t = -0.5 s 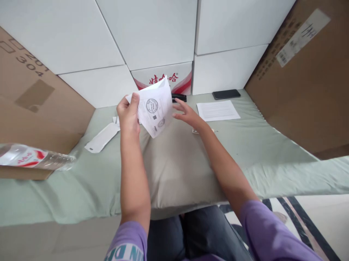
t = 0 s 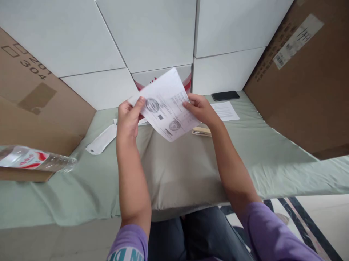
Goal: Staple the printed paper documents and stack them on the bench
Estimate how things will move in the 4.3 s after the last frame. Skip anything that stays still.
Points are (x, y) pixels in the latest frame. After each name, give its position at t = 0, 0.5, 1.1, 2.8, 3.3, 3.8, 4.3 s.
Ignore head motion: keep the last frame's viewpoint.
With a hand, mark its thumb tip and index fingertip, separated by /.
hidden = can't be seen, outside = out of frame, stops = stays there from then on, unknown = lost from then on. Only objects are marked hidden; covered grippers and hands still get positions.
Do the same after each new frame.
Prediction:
printed paper sheet with round stamps: (165, 104) (167, 116) (178, 99) (175, 110) (187, 114) (180, 116) (177, 114)
printed paper sheet with round stamps: hidden hidden (134, 115) hidden (182, 99) (178, 105) (177, 112)
left hand: (144, 97)/(145, 99) (143, 104)/(141, 108) (154, 115)/(150, 109) unknown
right hand: (181, 103)/(181, 104) (184, 116)/(186, 115) (190, 105)/(188, 104) (182, 112)/(179, 111) (186, 110)/(184, 107) (195, 112)/(190, 108) (193, 111)/(191, 110)

